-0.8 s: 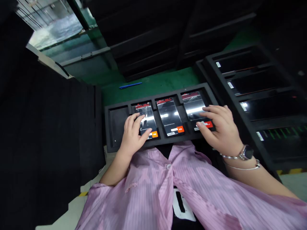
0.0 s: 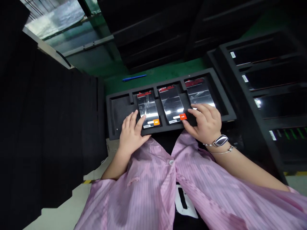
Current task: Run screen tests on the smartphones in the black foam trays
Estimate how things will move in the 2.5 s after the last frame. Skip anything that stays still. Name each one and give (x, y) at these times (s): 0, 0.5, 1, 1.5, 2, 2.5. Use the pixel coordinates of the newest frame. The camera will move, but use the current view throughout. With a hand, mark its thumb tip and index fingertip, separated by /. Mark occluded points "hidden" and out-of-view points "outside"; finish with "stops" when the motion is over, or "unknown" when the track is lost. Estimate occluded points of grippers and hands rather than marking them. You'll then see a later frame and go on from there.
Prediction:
left hand: (149, 133)/(145, 116) (152, 133)/(144, 121) (152, 132)/(145, 124) (153, 132)/(144, 118) (148, 125)/(143, 117) (146, 123)/(144, 118)
right hand: (184, 120)/(187, 110) (177, 127)/(177, 115) (169, 130)/(171, 118) (192, 124)/(195, 112) (172, 126)/(171, 117) (170, 127)/(169, 114)

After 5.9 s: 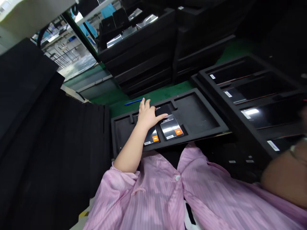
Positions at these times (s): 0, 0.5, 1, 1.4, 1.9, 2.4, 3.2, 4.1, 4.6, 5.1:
black smartphone: (168, 123) (161, 122) (151, 122) (173, 121) stops
black smartphone: hidden (200, 111) (195, 113) (194, 113) stops

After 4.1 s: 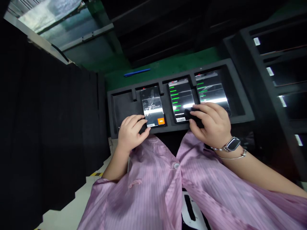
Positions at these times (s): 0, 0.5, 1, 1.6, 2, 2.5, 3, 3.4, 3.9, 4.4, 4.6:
left hand: (148, 127)/(147, 122) (147, 126)/(147, 122) (152, 131)/(148, 123) (150, 127)/(146, 116) (150, 127)/(147, 121) (149, 125)/(148, 119) (149, 119)/(146, 107) (158, 73)/(153, 75) (157, 72)/(154, 72) (149, 129)/(145, 118) (152, 125)/(146, 113)
right hand: (191, 120)/(190, 113) (192, 120)/(190, 116) (193, 123)/(190, 121) (188, 128)/(187, 122) (185, 130)/(182, 124) (179, 131)/(180, 117) (212, 111)/(218, 93) (186, 61)/(191, 68) (165, 68)/(167, 73) (196, 125)/(194, 113) (186, 118)/(188, 108)

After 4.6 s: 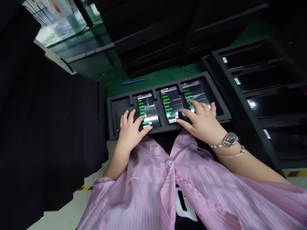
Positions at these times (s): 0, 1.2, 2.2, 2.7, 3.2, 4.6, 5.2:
black foam tray: (165, 106) (165, 106) (165, 106) (165, 105) (165, 105) (164, 106) (173, 107)
black smartphone: (173, 105) (173, 105) (173, 105) (173, 105) (173, 105) (173, 105) (182, 105)
black smartphone: (196, 98) (196, 98) (196, 98) (196, 98) (196, 98) (196, 98) (239, 88)
left hand: (149, 126)/(143, 116) (133, 122)/(128, 111) (124, 136)/(117, 124) (148, 132)/(143, 121) (148, 131)/(142, 118) (115, 125)/(109, 113) (108, 131)/(103, 123)
right hand: (178, 119)/(179, 111) (193, 115)/(195, 101) (218, 111)/(224, 99) (173, 133)/(169, 123) (191, 123)/(188, 112) (214, 109)/(216, 101) unknown

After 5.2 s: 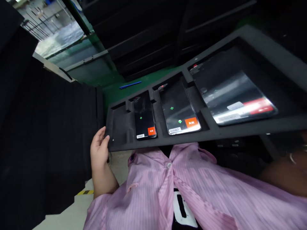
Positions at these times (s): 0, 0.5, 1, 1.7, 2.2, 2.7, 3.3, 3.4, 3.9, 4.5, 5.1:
black foam tray: (170, 109) (152, 113) (174, 103) (297, 83) (257, 84) (219, 85) stops
black smartphone: (177, 106) (166, 108) (186, 102) (277, 87) (274, 90) (271, 93) stops
black smartphone: (229, 88) (190, 101) (240, 96) outside outside (302, 120) (302, 120) (302, 120) (302, 120) hidden hidden
left hand: (107, 135)/(103, 127) (65, 163)/(56, 151) (95, 133)/(87, 125) (135, 108)/(118, 95) (131, 110)/(125, 102) (129, 112)/(126, 103) (138, 111)/(136, 101) (147, 110)/(146, 98) (169, 105)/(173, 91) (175, 119)/(173, 106) (145, 138)/(141, 128)

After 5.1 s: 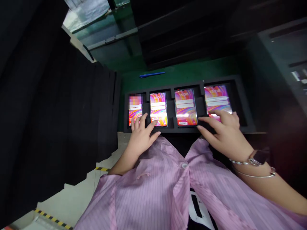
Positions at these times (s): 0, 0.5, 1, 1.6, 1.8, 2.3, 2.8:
left hand: (158, 133)/(156, 122) (157, 124)/(155, 113) (156, 114)/(147, 97) (158, 117)/(151, 104) (157, 116)/(151, 104) (137, 116)/(127, 107) (139, 113)/(130, 103)
right hand: (200, 126)/(199, 119) (193, 119)/(194, 113) (193, 112)/(196, 97) (181, 119)/(183, 103) (181, 118)/(184, 102) (209, 117)/(227, 98) (210, 115)/(222, 100)

